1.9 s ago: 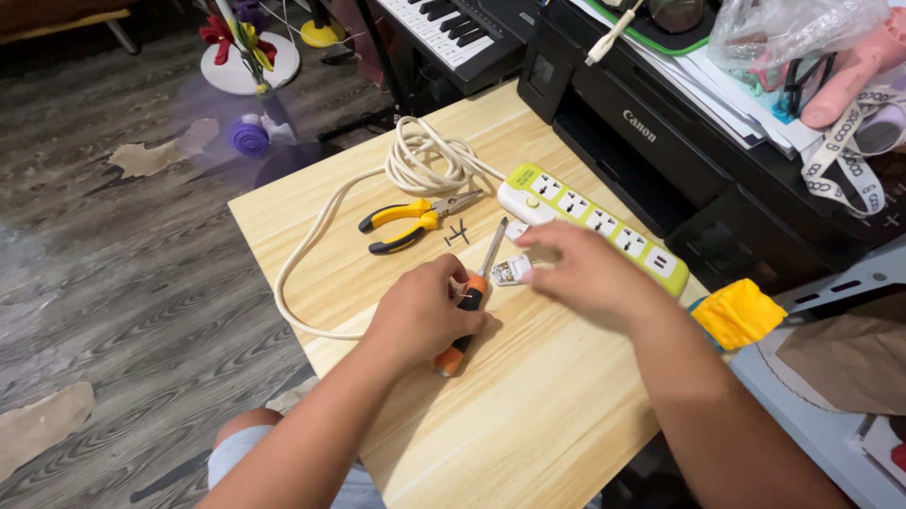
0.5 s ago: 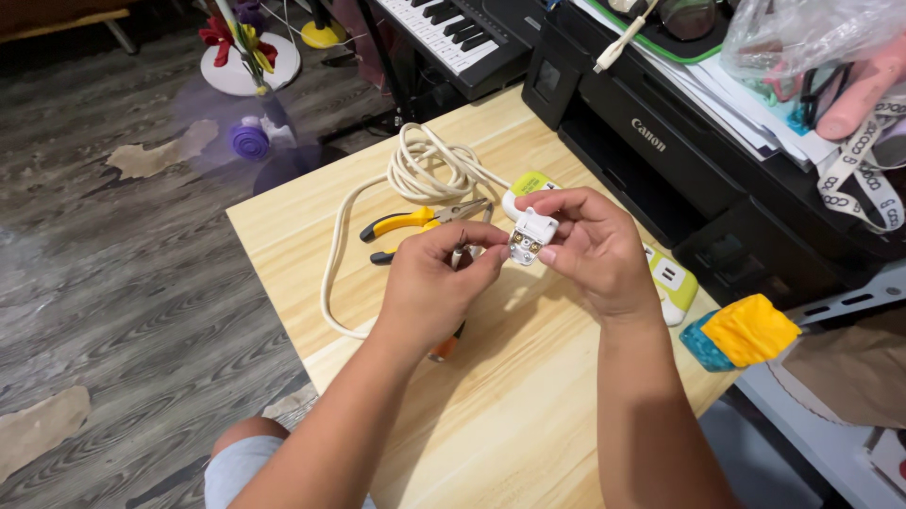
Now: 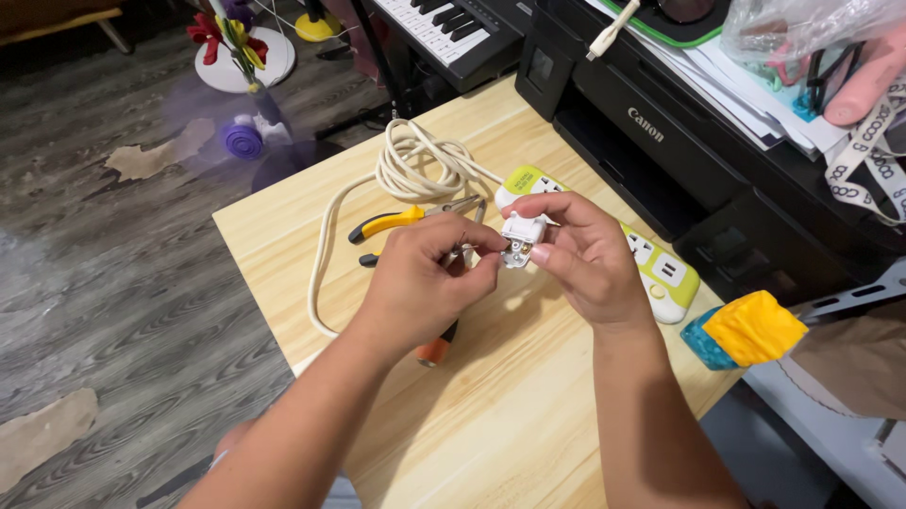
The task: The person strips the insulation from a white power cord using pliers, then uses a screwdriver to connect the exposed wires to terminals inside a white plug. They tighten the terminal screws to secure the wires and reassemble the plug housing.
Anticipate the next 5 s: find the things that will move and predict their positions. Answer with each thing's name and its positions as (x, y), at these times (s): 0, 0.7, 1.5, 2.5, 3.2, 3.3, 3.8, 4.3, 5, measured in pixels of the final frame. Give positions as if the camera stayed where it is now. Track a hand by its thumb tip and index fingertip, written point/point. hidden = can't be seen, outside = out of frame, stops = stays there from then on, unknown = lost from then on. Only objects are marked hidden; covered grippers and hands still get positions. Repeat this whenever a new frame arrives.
white plug body: (521, 238) (518, 256) (514, 265) (513, 268) (510, 269) (510, 266) (511, 266) (514, 252) (541, 226)
left hand: (497, 261)/(499, 248) (507, 291)/(501, 276) (505, 296)/(502, 280) (511, 302)/(507, 281) (502, 296)/(500, 287) (503, 296)/(493, 288) (505, 297)/(492, 275) (502, 284)/(482, 251) (495, 261)/(492, 255)
right hand: (539, 251)/(524, 208) (529, 248)/(504, 220) (519, 266)/(491, 247) (515, 260)/(489, 250) (510, 262)/(481, 249) (514, 261)/(486, 239) (510, 259)/(486, 226) (523, 249)/(503, 231) (554, 233)/(544, 194)

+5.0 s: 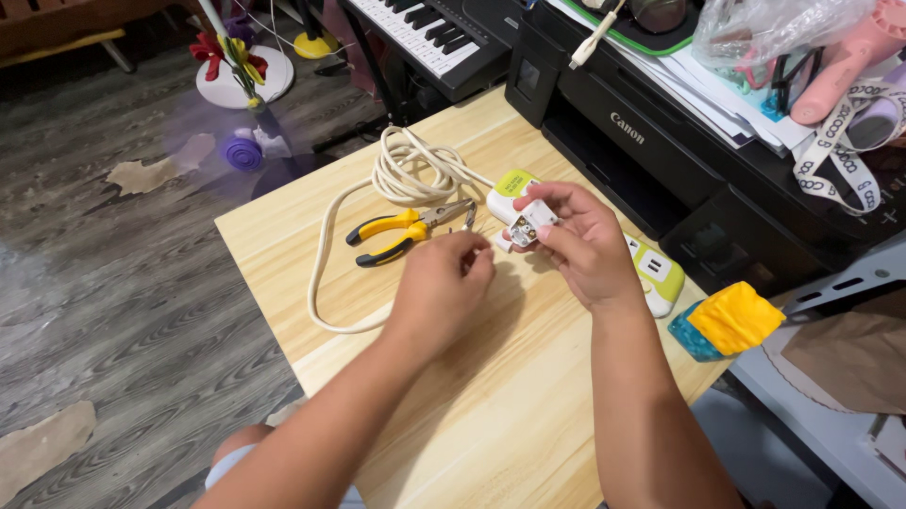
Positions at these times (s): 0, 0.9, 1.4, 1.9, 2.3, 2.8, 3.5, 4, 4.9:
white plug body: (531, 225) (510, 229) (492, 232) (487, 232) (479, 233) (486, 232) (492, 244) (509, 252) (500, 277)
left hand: (488, 257)/(485, 252) (497, 235)/(487, 229) (479, 236)/(468, 232) (474, 235)/(463, 230) (465, 232)/(457, 234) (473, 232)/(465, 229) (479, 239)/(471, 241) (481, 235)/(478, 227) (414, 233)/(384, 172)
right hand: (543, 231)/(533, 194) (511, 242)/(525, 222) (496, 244)/(504, 224) (495, 241)/(496, 223) (487, 243)/(492, 227) (491, 239)/(493, 224) (504, 239)/(503, 235) (522, 245)/(502, 224) (488, 300)/(483, 272)

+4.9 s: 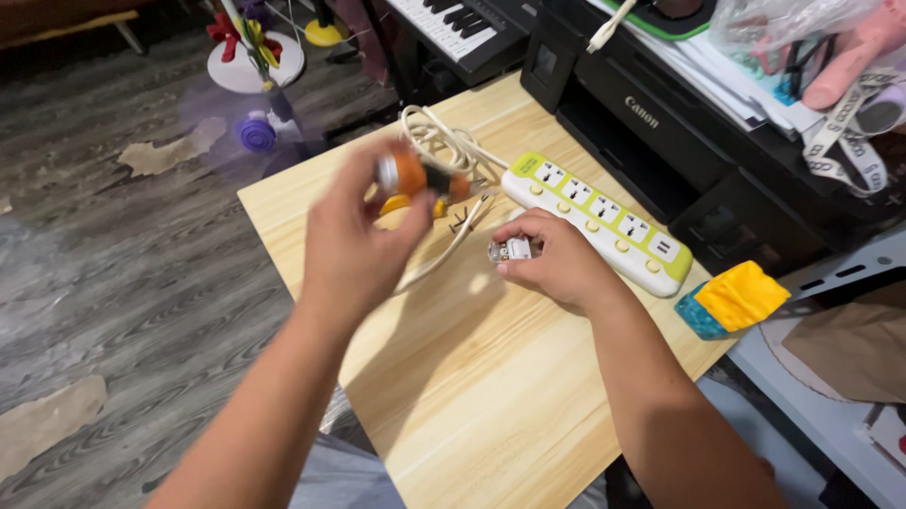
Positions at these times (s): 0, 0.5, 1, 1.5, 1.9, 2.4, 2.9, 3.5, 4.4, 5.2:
orange and black screwdriver: (432, 178) (475, 177) (476, 177) (477, 161) (506, 189) (495, 192) (492, 203) (494, 184) (477, 175) (476, 173)
left hand: (433, 197)/(406, 137) (480, 186)/(483, 96) (481, 189)/(483, 103) (491, 164)/(488, 84) (503, 188)/(550, 109) (506, 170)/(527, 80) (520, 215)/(533, 134) (517, 185)/(529, 92) (504, 191)/(496, 77) (495, 190)/(497, 87)
right hand: (498, 272)/(494, 246) (494, 283)/(488, 257) (488, 278)/(486, 260) (488, 278)/(485, 260) (487, 278)/(483, 258) (484, 277)/(485, 257) (487, 275)/(493, 248) (486, 273)/(500, 272) (485, 274)/(488, 248) (485, 275)/(493, 255)

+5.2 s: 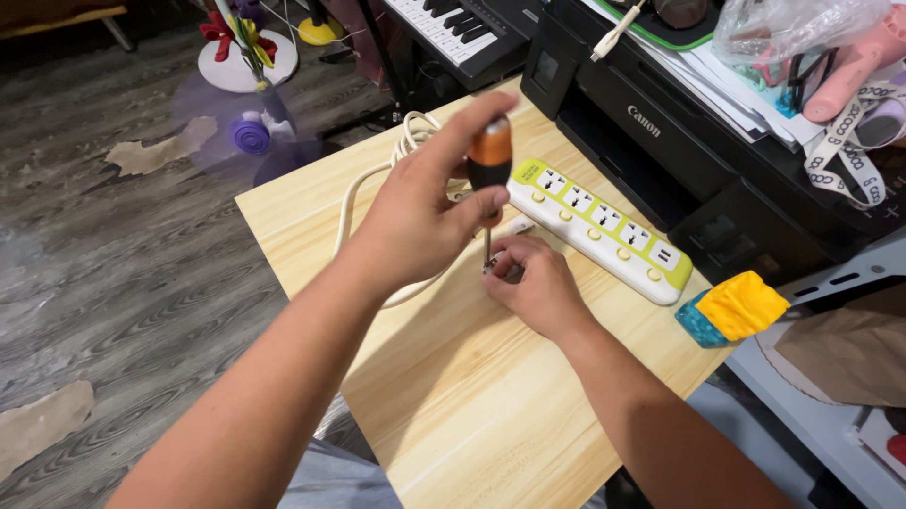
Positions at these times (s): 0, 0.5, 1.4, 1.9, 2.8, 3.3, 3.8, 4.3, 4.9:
orange and black screwdriver: (488, 181) (512, 188) (507, 187) (501, 178) (438, 185) (468, 293) (488, 285) (483, 293) (483, 293)
small terminal screw: hidden hidden hidden hidden hidden (517, 229) (492, 229) (477, 242) (474, 242)
left hand: (507, 199)/(513, 96) (516, 174)/(562, 79) (527, 185)/(564, 95) (535, 184)/(547, 92) (434, 146)/(383, 86) (464, 305)/(413, 293) (487, 312)/(459, 298) (452, 233)/(453, 230) (473, 247)/(470, 249)
right hand: (488, 281)/(496, 261) (489, 278)/(498, 273) (485, 270)/(498, 273) (486, 268)/(496, 271) (508, 253)/(516, 250) (518, 221)/(526, 220) (494, 226)/(496, 224) (481, 245)/(483, 243) (479, 251)/(479, 246)

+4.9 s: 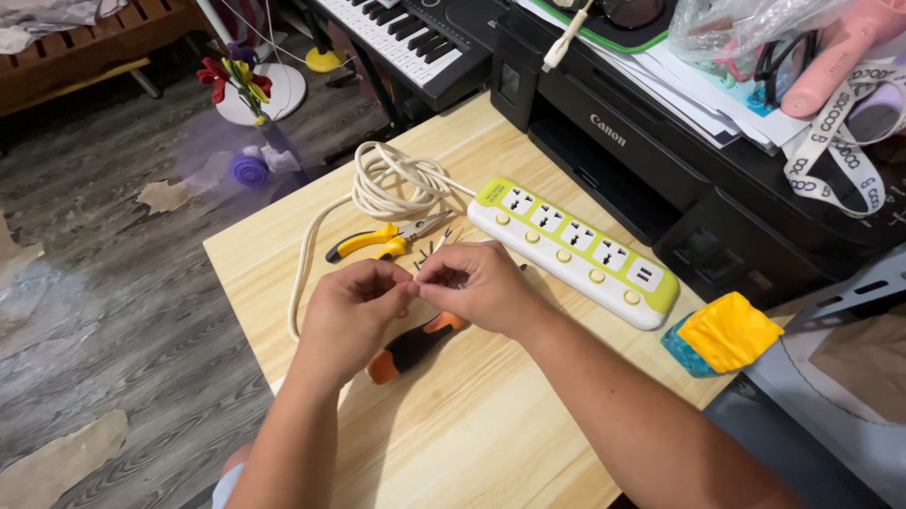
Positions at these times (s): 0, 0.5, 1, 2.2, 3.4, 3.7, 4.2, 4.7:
white power cord: (378, 192) (378, 192) (378, 192) (378, 192) (359, 200) (341, 204) (321, 213) (305, 229)
left hand: (413, 288)/(413, 288) (410, 294)/(412, 284) (412, 298)/(409, 291) (441, 247)/(443, 240) (437, 245)/(427, 247) (414, 253)/(404, 248) (401, 286)/(396, 286) (422, 391)/(414, 339)
right hand: (419, 291)/(420, 285) (423, 288)/(419, 280) (420, 294)/(415, 292) (494, 225)/(492, 214) (461, 294)/(450, 262) (457, 287)/(443, 255) (461, 298)/(442, 267) (463, 311)/(451, 277)

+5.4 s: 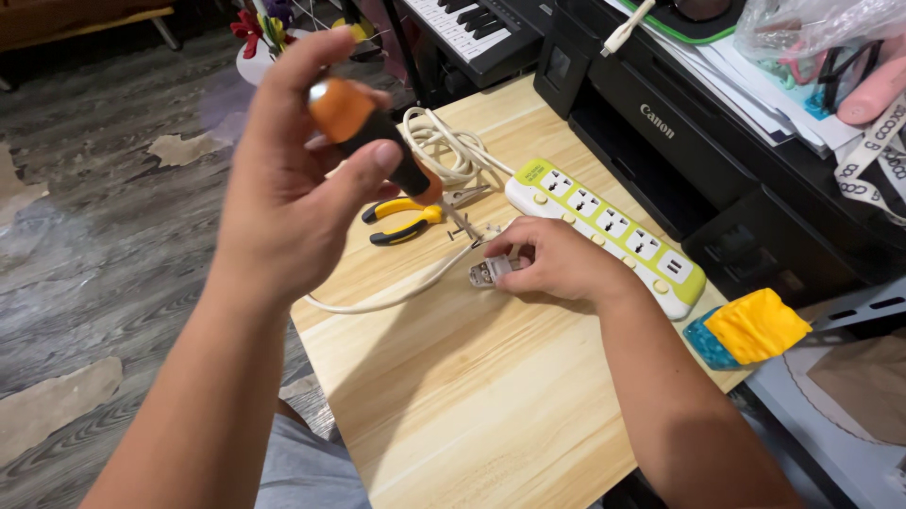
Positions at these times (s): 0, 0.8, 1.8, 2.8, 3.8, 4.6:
orange and black screwdriver: (396, 164) (426, 178) (468, 200) (494, 208) (498, 217) (497, 204)
left hand: (388, 161)/(338, 50) (437, 171)/(409, 79) (485, 201)/(495, 121) (527, 200)/(550, 136) (524, 214)/(554, 145) (517, 191)/(542, 121)

